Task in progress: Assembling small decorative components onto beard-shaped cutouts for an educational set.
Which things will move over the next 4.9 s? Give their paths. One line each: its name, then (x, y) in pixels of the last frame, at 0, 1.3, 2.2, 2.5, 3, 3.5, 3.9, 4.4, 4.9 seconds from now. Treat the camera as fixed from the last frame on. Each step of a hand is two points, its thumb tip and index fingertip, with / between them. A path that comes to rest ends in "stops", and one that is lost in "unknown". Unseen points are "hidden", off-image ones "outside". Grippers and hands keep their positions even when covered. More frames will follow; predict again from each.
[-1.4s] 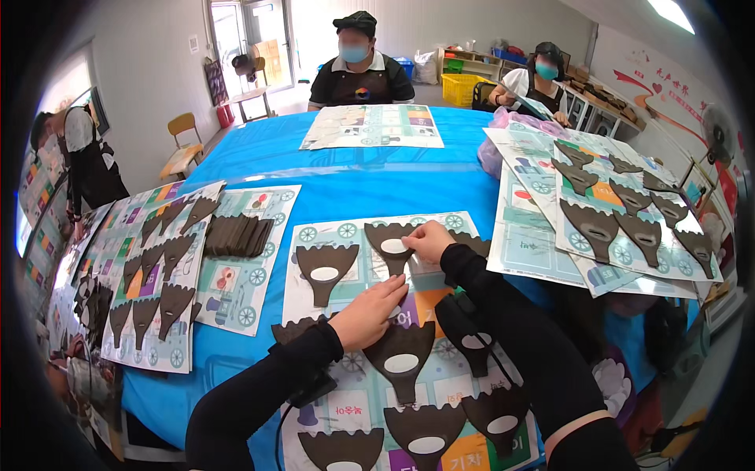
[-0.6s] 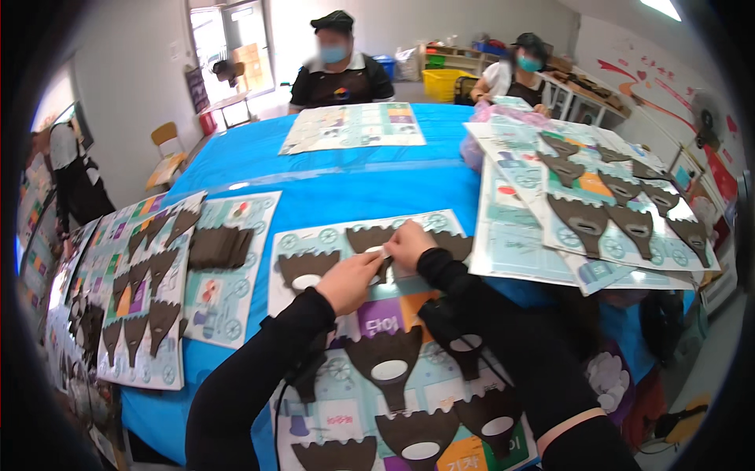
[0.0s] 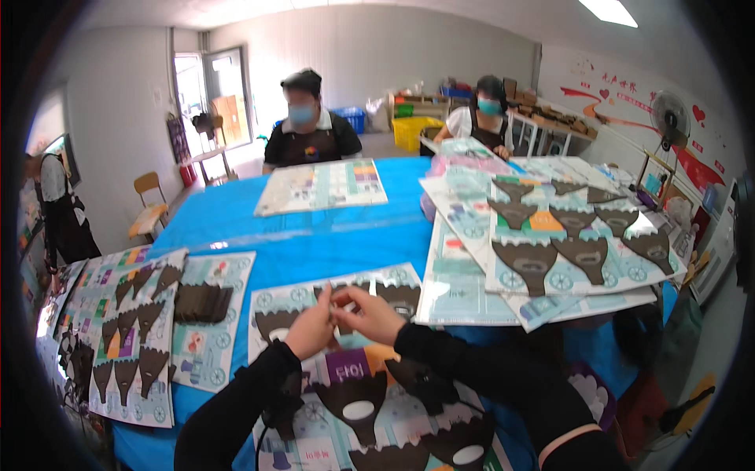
printed board with nine beard cutouts: (360, 394) (360, 394) (360, 394) (360, 394) (360, 394) (360, 394) (355, 395) (312, 381) (214, 357)
white oval piece: (337, 306) (407, 309) (406, 308) (404, 311) (410, 313) stops
left hand: (333, 322)/(328, 286) (392, 358)/(408, 340) (389, 329)/(403, 320) (388, 330)/(405, 318) (313, 364)/(326, 357) outside outside outside outside
right hand: (333, 316)/(333, 306) (412, 306)/(412, 302) (425, 307)/(427, 301) (427, 306)/(429, 300) (419, 320)/(421, 314) (506, 470)/(511, 450) (497, 459)/(491, 445) (484, 458)/(478, 435) (381, 450)/(372, 418)

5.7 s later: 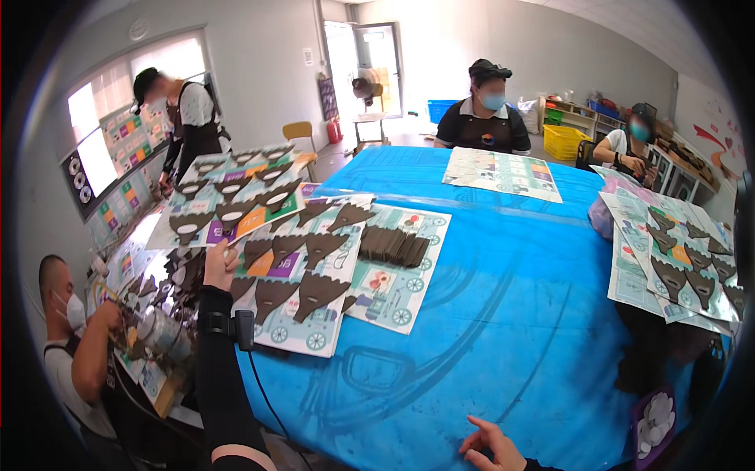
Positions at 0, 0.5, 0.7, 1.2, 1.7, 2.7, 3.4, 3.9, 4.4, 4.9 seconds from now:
printed board with nine beard cutouts: (234, 192) (246, 227) (260, 229) (230, 239) stops
printed board with nine beard cutouts: (690, 257) (690, 257) (690, 257) (690, 257) (690, 257) (702, 268) (707, 332) (552, 403) (512, 394) (517, 375)
left hand: (226, 238)/(228, 243) (229, 261)/(228, 258) (220, 251)/(226, 243) (428, 384)/(440, 373) (462, 409)/(470, 401) (619, 263)/(615, 266) (622, 366)/(616, 357) outside/(384, 452) (380, 461)/(385, 436) (436, 456)/(434, 438)
right hand: (468, 453)/(474, 418) (458, 459)/(461, 428) (505, 420)/(501, 395) (621, 337)/(605, 328) (707, 330)/(699, 332) unknown

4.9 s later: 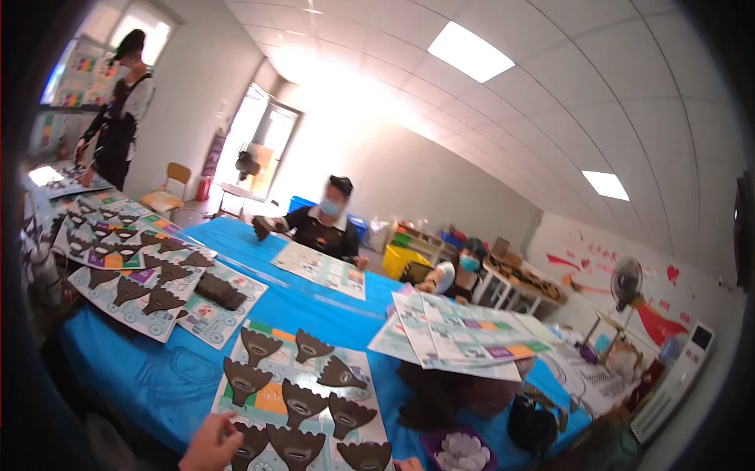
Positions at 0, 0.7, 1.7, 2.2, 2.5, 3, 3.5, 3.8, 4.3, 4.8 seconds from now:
white oval piece: hidden hidden hidden (398, 468) (379, 456) (368, 464) (366, 462) stops
white oval piece: hidden hidden hidden hidden hidden hidden hidden hidden outside (307, 447)
left hand: (240, 435)/(238, 423) outside (427, 441)/(437, 445) (392, 454)/(409, 457) outside unknown
right hand: outside/(398, 462) (451, 456)/(454, 446) (475, 447)/(476, 429) (405, 468)/(405, 460) (390, 454)/(391, 456) (378, 460)/(385, 464) (376, 461)/(385, 463) (388, 459)/(403, 456) outside (320, 447)/(323, 451)

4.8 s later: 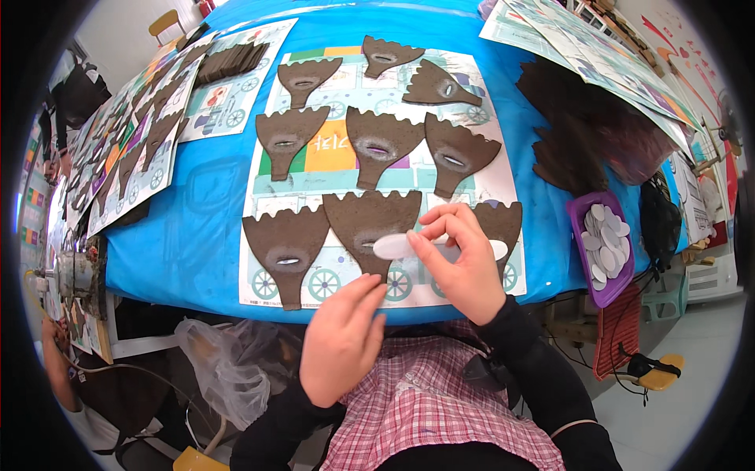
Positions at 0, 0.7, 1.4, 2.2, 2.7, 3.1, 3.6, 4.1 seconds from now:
white oval piece: (394, 246) (378, 241) (377, 241) (376, 240) (369, 240) (376, 240) stops
white oval piece: hidden hidden hidden hidden hidden hidden (369, 290) (286, 253)
left hand: (373, 317)/(381, 286) (376, 319)/(386, 291) (375, 318)/(385, 290) (385, 299)/(381, 251) (375, 292)/(376, 246) (385, 304)/(393, 260) (374, 290)/(396, 270) (309, 325)/(303, 295)
right hand: (415, 241)/(421, 246) (398, 238)/(411, 244) (397, 236)/(410, 242) (425, 221)/(436, 226) (609, 241)/(614, 234) (608, 217)/(610, 213) (414, 309)/(393, 283) (300, 243)/(314, 237)

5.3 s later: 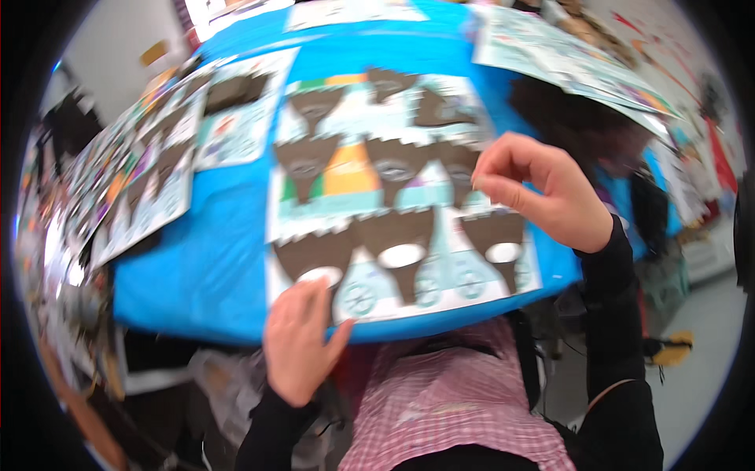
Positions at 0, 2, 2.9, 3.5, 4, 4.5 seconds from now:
white oval piece: hidden (392, 249) (312, 169) (308, 171) stops
handful of white oval pieces: hidden (375, 265) (293, 212) (293, 208) (292, 208) (297, 192)
left hand: (341, 324)/(325, 282) (371, 238)/(410, 242) (297, 214)/(300, 191) (298, 210)/(295, 195) (294, 206)/(291, 190) (299, 192)/(298, 175)
right hand: (487, 187)/(490, 185) (416, 254)/(419, 239) (320, 159)/(327, 160) (319, 163)/(329, 162) (319, 164)/(327, 162) (315, 167)/(334, 162)

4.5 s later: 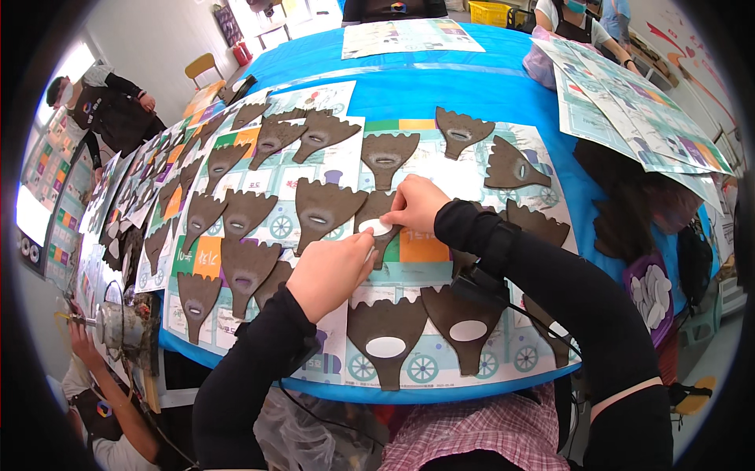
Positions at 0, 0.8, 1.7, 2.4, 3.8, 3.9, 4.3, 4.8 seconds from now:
white oval piece: (374, 227) (385, 228) (385, 228) (385, 228) (388, 233) stops
handful of white oval pieces: (368, 254) (377, 187) (447, 135) (441, 280) (398, 297) stops
left hand: (370, 255)/(368, 236) (402, 194)/(398, 187) (480, 125)/(464, 162) (461, 251)/(444, 257) (401, 295)/(390, 282) (399, 297)/(389, 283) (403, 299)/(391, 285) (403, 299)/(388, 293)
right hand: (383, 223)/(403, 218) (538, 386)/(542, 378) (496, 232)/(500, 213) (530, 386)/(556, 363) (398, 232)/(401, 218) (396, 236)/(400, 218) (400, 242)/(404, 222) (397, 217)/(400, 217)

